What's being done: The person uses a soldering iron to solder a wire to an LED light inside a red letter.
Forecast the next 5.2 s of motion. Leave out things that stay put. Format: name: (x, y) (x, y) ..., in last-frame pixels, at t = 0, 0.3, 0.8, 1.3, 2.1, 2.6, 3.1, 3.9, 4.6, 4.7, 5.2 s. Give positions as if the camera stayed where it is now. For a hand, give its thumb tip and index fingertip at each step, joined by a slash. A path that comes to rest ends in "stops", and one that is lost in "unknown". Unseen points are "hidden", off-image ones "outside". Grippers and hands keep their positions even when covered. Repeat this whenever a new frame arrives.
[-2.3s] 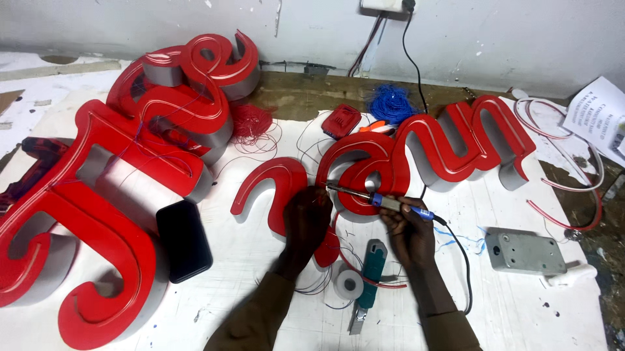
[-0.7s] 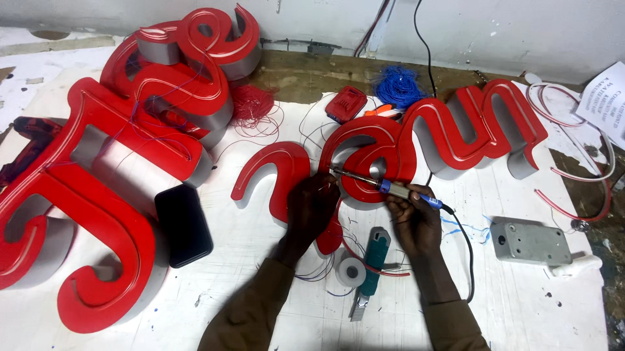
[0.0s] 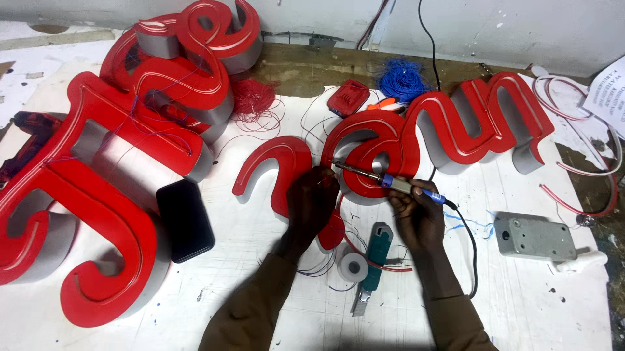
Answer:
blue soldering iron: (392, 181) (391, 182) (390, 183) (390, 184) (391, 183) (394, 184) (395, 184) (397, 185) (400, 186) (400, 186) (408, 177)
right hand: (417, 189)/(412, 183) (415, 189)/(411, 182) (414, 190)/(410, 183) (414, 190)/(410, 182) (416, 190)/(412, 183) (422, 190)/(416, 184) (423, 190)/(418, 184) (424, 190)/(418, 184) (429, 191)/(422, 186) (428, 190)/(422, 185) (436, 188)/(431, 180)

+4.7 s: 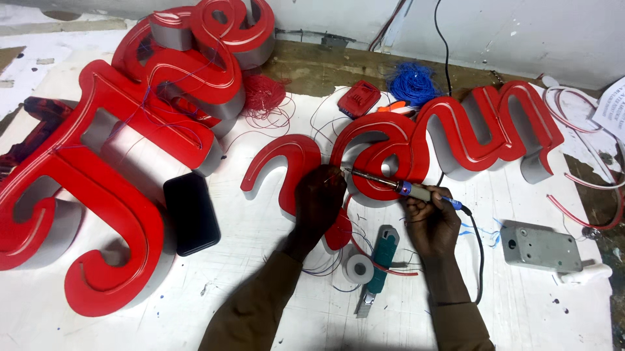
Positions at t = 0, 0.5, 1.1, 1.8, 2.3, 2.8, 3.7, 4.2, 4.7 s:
blue soldering iron: (408, 189) (418, 181) (371, 109) (465, 189) (452, 230) (445, 240) (434, 247) (441, 252) (421, 259)
left hand: (343, 175)/(343, 170) (340, 175)/(340, 173) (338, 183)/(336, 186) (332, 188)/(330, 191) (328, 256)/(318, 256) (335, 214)/(333, 204) (330, 230)/(333, 224) (331, 227)/(336, 232) (332, 226)/(345, 229)
right hand: (437, 195)/(431, 190) (446, 193)/(441, 185) (374, 137)/(377, 130) (495, 191)/(492, 189) (486, 225)/(470, 234) (477, 235)/(466, 240) (463, 242)/(456, 246) (472, 248)/(464, 252) (447, 257)/(442, 258)

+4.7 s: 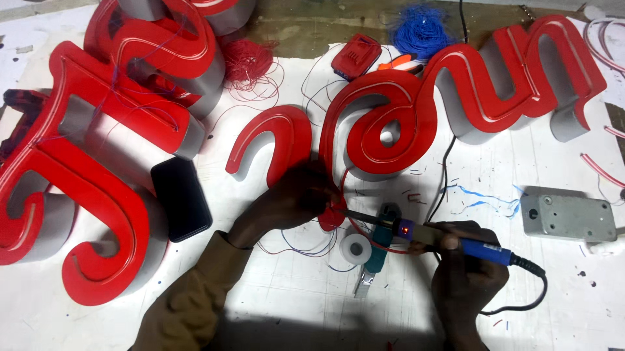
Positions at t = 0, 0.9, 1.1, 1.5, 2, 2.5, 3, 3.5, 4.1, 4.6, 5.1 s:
blue soldering iron: (420, 234) (411, 231) (409, 231) (408, 231) (410, 233) (408, 234) (409, 236) (408, 236) (406, 239) (402, 249) (412, 251)
left hand: (325, 202)/(339, 204) (327, 204)/(338, 202) (327, 206)/(338, 204) (327, 208)/(339, 202) (328, 207)/(339, 202) (329, 207)/(340, 203) (325, 207)/(339, 205) (324, 204)/(336, 201) (325, 208)/(326, 198) stops
right hand: (448, 232)/(444, 233) (434, 230)/(430, 231) (434, 229)/(431, 228) (434, 232)/(435, 229) (432, 235)/(435, 231) (430, 237)/(435, 232) (430, 240)/(435, 232) (429, 243)/(435, 235) (428, 252)/(435, 242) (433, 267)/(428, 258) (437, 268)/(441, 258)

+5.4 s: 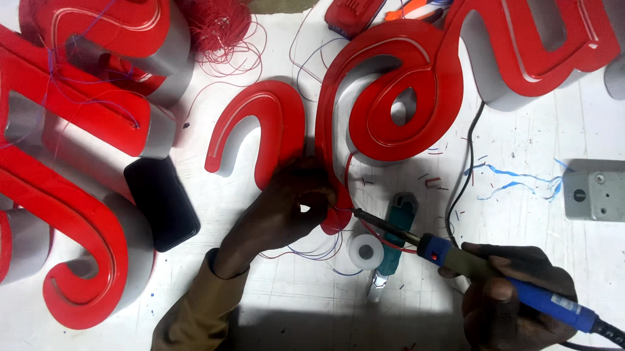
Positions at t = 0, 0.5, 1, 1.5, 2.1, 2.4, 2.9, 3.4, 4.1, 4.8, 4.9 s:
blue soldering iron: (455, 259) (447, 257) (444, 257) (426, 256) (422, 254) (421, 254) stops
left hand: (322, 207)/(332, 208) (325, 206)/(341, 205) (325, 202)/(338, 206) (328, 203)/(339, 204) stops
right hand: (493, 278)/(497, 259) (482, 273)/(490, 259) (477, 272)/(487, 256) (449, 267)/(460, 258) (448, 267)/(461, 258) (447, 269)/(458, 258) (442, 266)/(452, 257) (440, 268)/(447, 259) stops

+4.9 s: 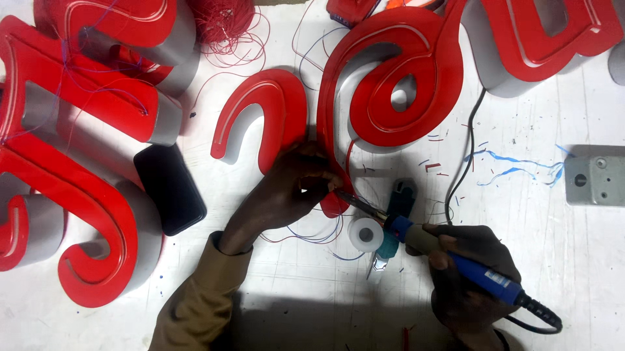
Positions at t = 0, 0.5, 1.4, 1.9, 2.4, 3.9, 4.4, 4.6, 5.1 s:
blue soldering iron: (416, 235) (419, 236) (454, 243) (470, 234) (471, 234) (473, 219) (426, 193) (420, 193) (421, 201)
left hand: (334, 186)/(343, 187) (334, 186)/(344, 186) (328, 188)/(340, 187) (329, 183)/(328, 179) (326, 188)/(322, 183) (331, 186)/(341, 188) (329, 186)/(339, 190) (325, 186)/(340, 182) (326, 188)/(334, 190)
right hand: (437, 249)/(445, 242) (442, 251)/(451, 241) (488, 255)/(497, 246) (510, 239)/(513, 235) (512, 242)/(517, 234) (517, 213)/(517, 209) (452, 173)/(451, 182) (447, 172)/(441, 180) (446, 183)/(452, 189)

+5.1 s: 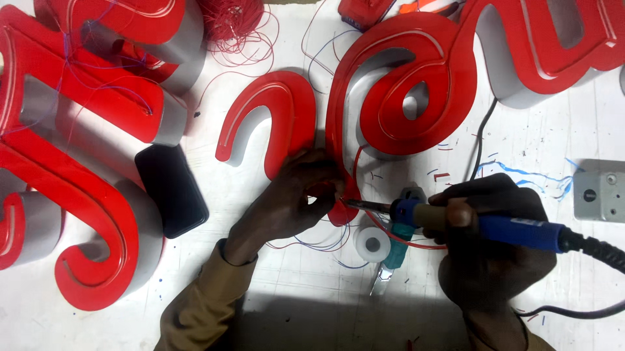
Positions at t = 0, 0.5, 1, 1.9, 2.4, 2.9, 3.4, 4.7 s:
blue soldering iron: (432, 216) (428, 211) (422, 212) (418, 214) (421, 214) (455, 218) (492, 212) (534, 212)
left hand: (331, 197)/(340, 198) (334, 193)/(348, 197) (338, 192)/(348, 193) (337, 193)/(348, 192) (340, 194)/(349, 193) (338, 195)/(346, 194) (333, 198)/(332, 187) (336, 198)/(340, 196)
right hand: (460, 200)/(465, 206) (455, 196)/(458, 200) (449, 198)/(452, 206) (444, 203)/(450, 207) (447, 201)/(453, 206) (493, 205)/(502, 209) (567, 196)/(533, 210) outside/(593, 208)

